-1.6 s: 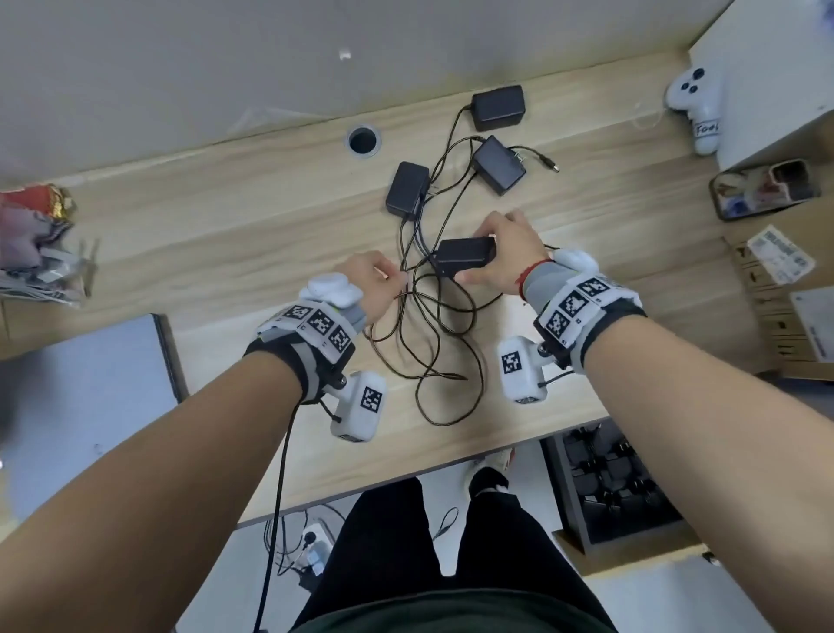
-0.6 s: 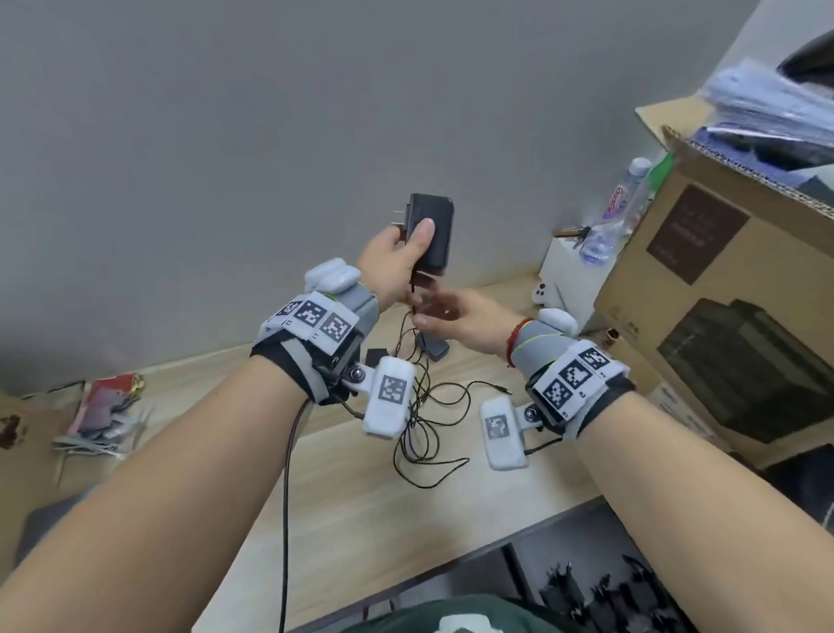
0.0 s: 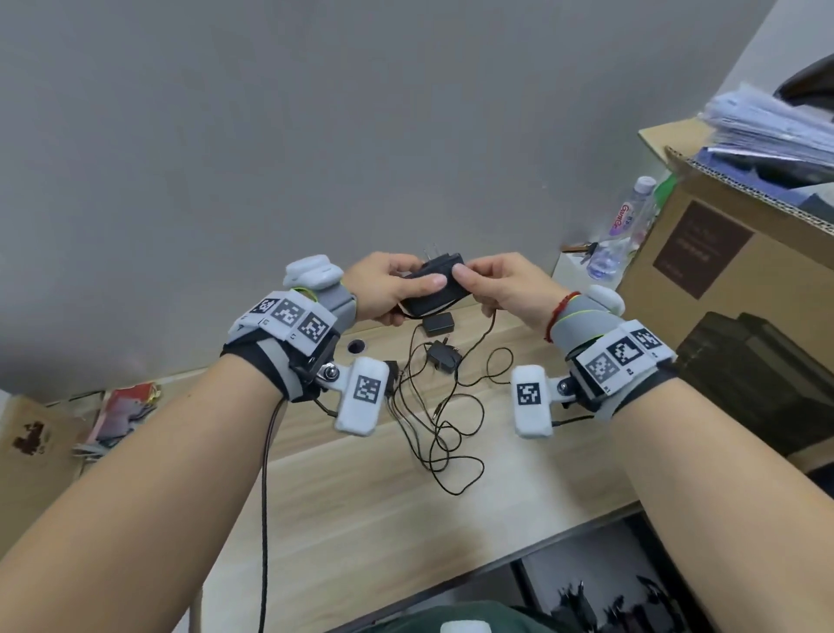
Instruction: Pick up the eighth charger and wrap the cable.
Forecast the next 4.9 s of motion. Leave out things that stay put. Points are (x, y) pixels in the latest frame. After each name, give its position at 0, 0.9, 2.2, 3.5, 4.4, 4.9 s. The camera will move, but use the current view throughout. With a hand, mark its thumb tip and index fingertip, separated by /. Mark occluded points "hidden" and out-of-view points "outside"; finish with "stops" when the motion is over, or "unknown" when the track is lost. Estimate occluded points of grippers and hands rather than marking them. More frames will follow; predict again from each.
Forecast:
black charger with cable: (433, 286) (423, 286) (413, 257) (417, 260) (443, 253) (415, 265)
left hand: (444, 272)/(441, 277) (447, 287)/(431, 284) (438, 254)/(410, 255) (441, 257)/(407, 257) (467, 260)/(433, 252) (442, 267)/(408, 261)
right hand: (449, 269)/(450, 289) (453, 278)/(467, 289) (426, 289)/(429, 312) (427, 286)/(427, 306) (451, 267)/(446, 283) (436, 276)/(436, 291)

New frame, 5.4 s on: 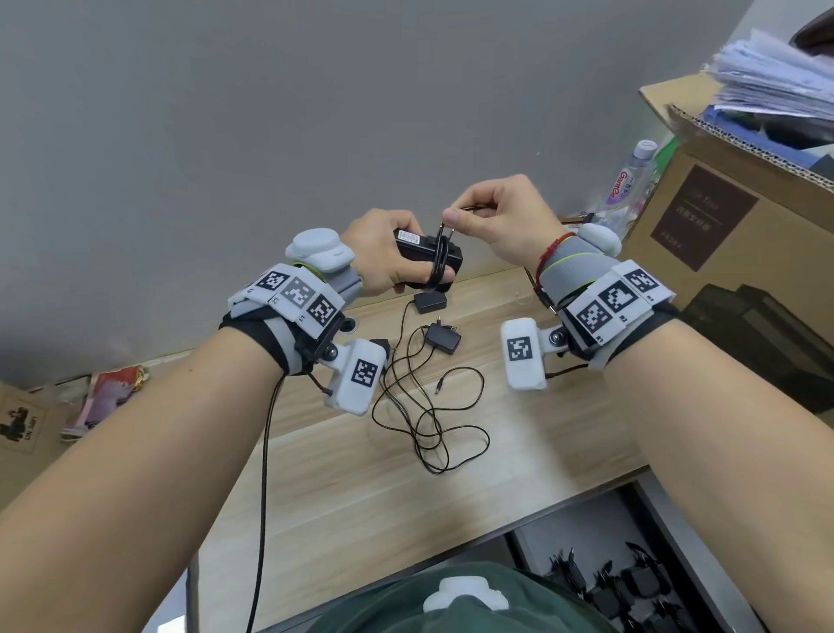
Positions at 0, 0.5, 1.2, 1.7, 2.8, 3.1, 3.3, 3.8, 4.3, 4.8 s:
black charger with cable: (427, 258) (427, 213) (397, 251) (412, 253) (430, 242) (419, 244) (420, 251) (437, 277) (445, 280) (441, 272)
left hand: (453, 275)/(417, 256) (454, 212)/(414, 212) (415, 253)/(401, 222) (429, 249)/(417, 238) (431, 236)/(430, 235) (416, 228)/(408, 244) (442, 212)/(423, 248) (469, 290)/(442, 287) (472, 300)/(454, 287) (463, 278)/(448, 271)
right hand: (441, 215)/(448, 222) (434, 241)/(429, 267) (422, 248)/(419, 251) (441, 225)/(442, 223) (449, 231)/(457, 218) (446, 239)/(444, 223) (448, 242)/(451, 232) (475, 221)/(479, 219) (456, 234)/(461, 245) (461, 244)/(441, 263)

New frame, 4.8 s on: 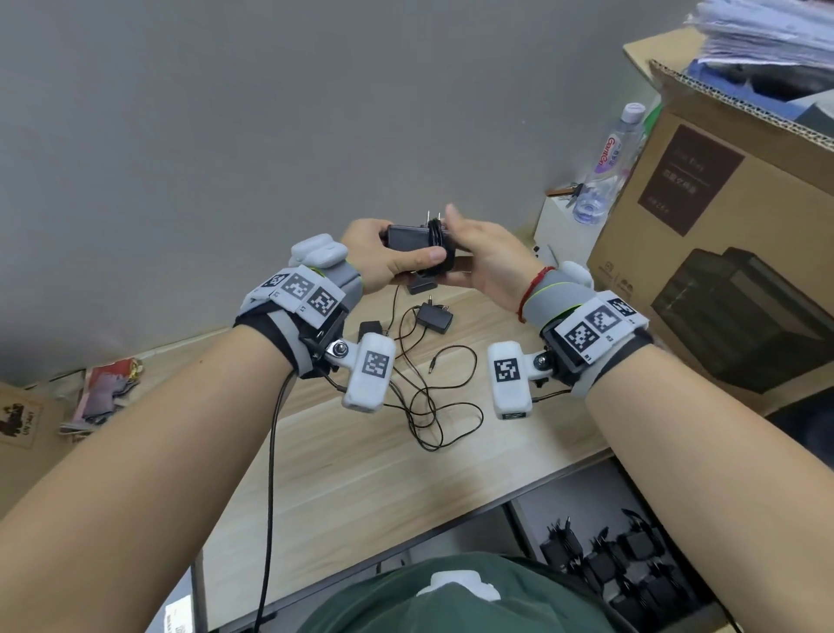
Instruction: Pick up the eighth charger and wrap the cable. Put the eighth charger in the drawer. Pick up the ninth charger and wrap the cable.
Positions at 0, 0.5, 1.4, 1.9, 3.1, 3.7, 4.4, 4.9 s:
black charger with cable: (420, 247) (478, 304) (605, 515) (603, 524) (597, 513) hidden hidden hidden
black charger with cable: (434, 317) (434, 317) (434, 317) (434, 317) (434, 317) (434, 317) (435, 317) (434, 343)
left hand: (441, 252)/(427, 246) (484, 324)/(478, 291) (595, 537)/(587, 499) (578, 568)/(566, 547) (591, 545)/(580, 531) (525, 420)/(519, 416) (404, 418)/(398, 408) (395, 407)/(390, 404)
right hand: (438, 217)/(420, 238) (486, 294)/(480, 298) (611, 518)/(610, 497) (608, 533)/(609, 511) (599, 519)/(603, 506) (546, 411)/(550, 414) (438, 347)/(442, 318) (433, 362)/(448, 336)

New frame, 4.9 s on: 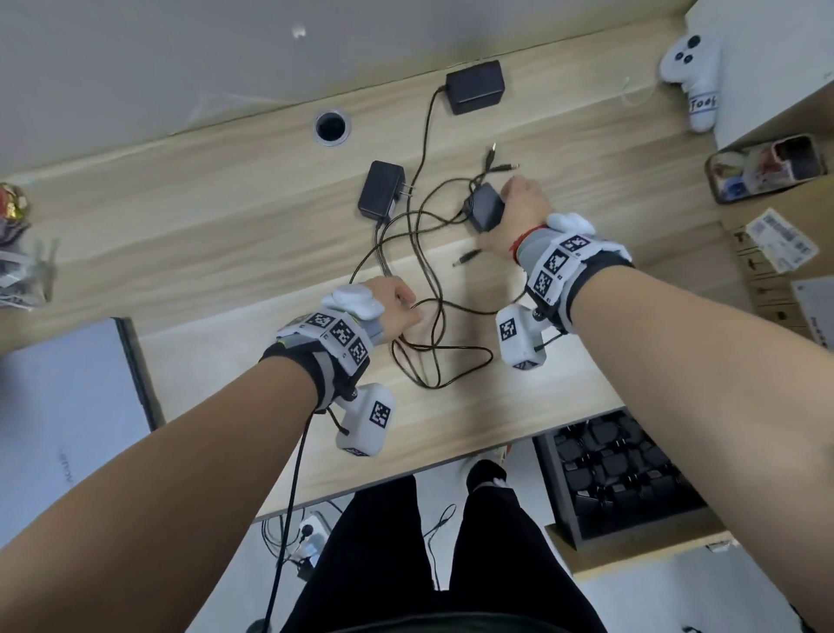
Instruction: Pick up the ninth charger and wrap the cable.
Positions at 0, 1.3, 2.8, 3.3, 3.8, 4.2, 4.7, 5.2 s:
black charger with cable: (485, 207) hidden (743, 183) hidden hidden hidden hidden hidden
right hand: (480, 242)/(508, 199) (503, 211)/(493, 245) unknown

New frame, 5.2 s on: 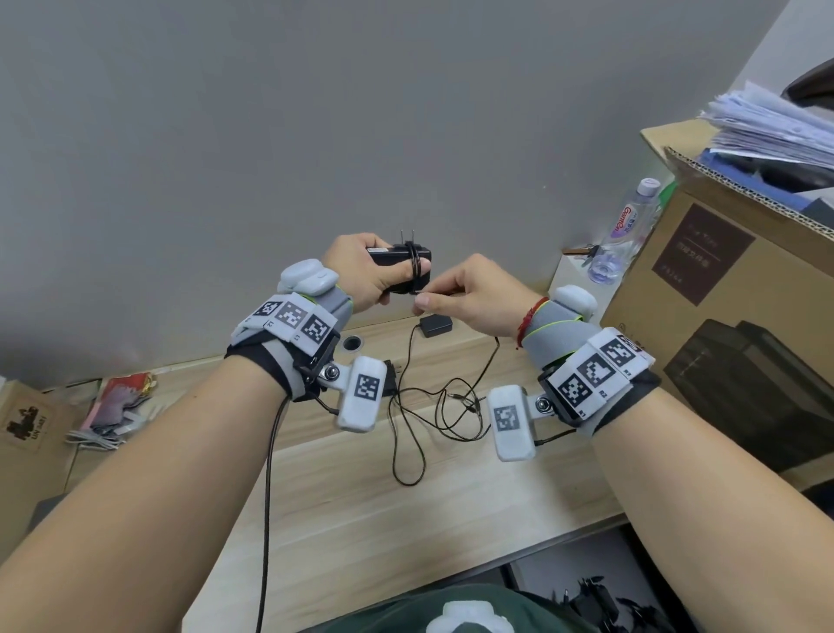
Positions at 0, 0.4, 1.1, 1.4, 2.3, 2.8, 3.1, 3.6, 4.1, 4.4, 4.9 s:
black charger with cable: (401, 266) (418, 288) (412, 250) (401, 265) (437, 268) (391, 242) (381, 274) (412, 285) (412, 264) (419, 263) (424, 267)
left hand: (431, 258)/(396, 264) (445, 295)/(414, 286) (434, 242)/(405, 248) (435, 257)/(396, 262) (460, 268)/(430, 265) (412, 224)/(383, 242) (407, 262)/(377, 256) (427, 284)/(422, 269) (409, 265)/(408, 251) (420, 266)/(413, 250) (418, 266)/(426, 265)
right hand: (416, 298)/(418, 312) (435, 246)/(443, 252) (418, 284)/(411, 301) (422, 282)/(428, 298) (447, 249)/(452, 275) (422, 297)/(414, 311) (418, 285)/(413, 293) (430, 256)/(424, 257) (416, 285)/(439, 258) (430, 270)/(446, 262) (433, 255)/(440, 242)

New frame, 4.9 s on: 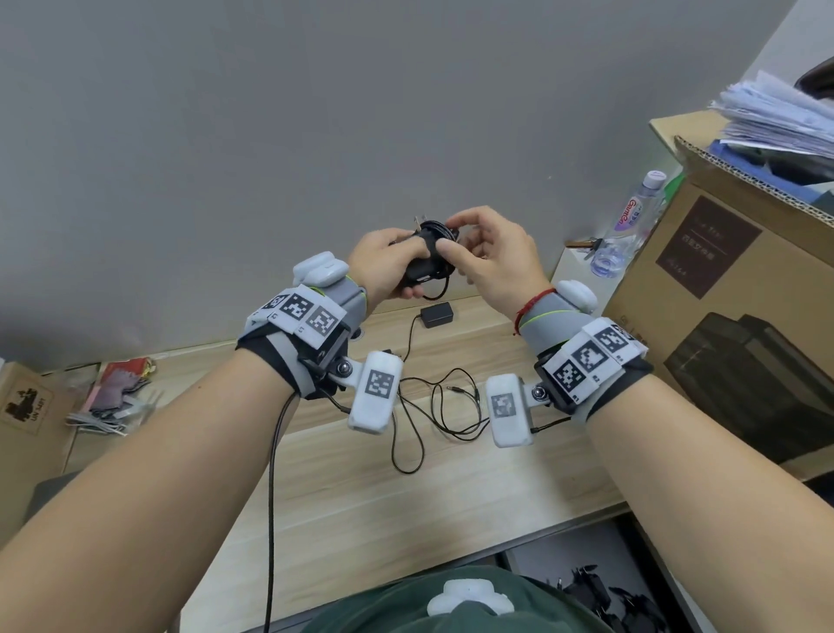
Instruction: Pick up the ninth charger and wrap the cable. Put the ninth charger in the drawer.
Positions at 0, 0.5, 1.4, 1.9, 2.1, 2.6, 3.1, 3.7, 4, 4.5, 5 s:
black charger with cable: (429, 253) (429, 273) (435, 273) (457, 301) (474, 321) (546, 434) (628, 554) (638, 568) (624, 570) (627, 576) hidden
left hand: (422, 252)/(431, 251) (461, 268)/(439, 279) (458, 285)/(437, 269) (472, 332)/(458, 291) (484, 353)/(471, 311) (544, 462)/(535, 423) (608, 569)/(596, 532) (602, 624)/(587, 585) (597, 623)/(586, 573) (601, 620)/(592, 573) (618, 572)/(618, 566)
right hand: (439, 241)/(446, 228) (464, 232)/(470, 229) (462, 248)/(444, 254) (462, 295)/(453, 298) (470, 331)/(470, 319) (542, 446)/(548, 427) (630, 557)/(641, 539) (629, 577)/(642, 555) (626, 578)/(627, 556) (627, 586)/(633, 557) (624, 551)/(619, 548)

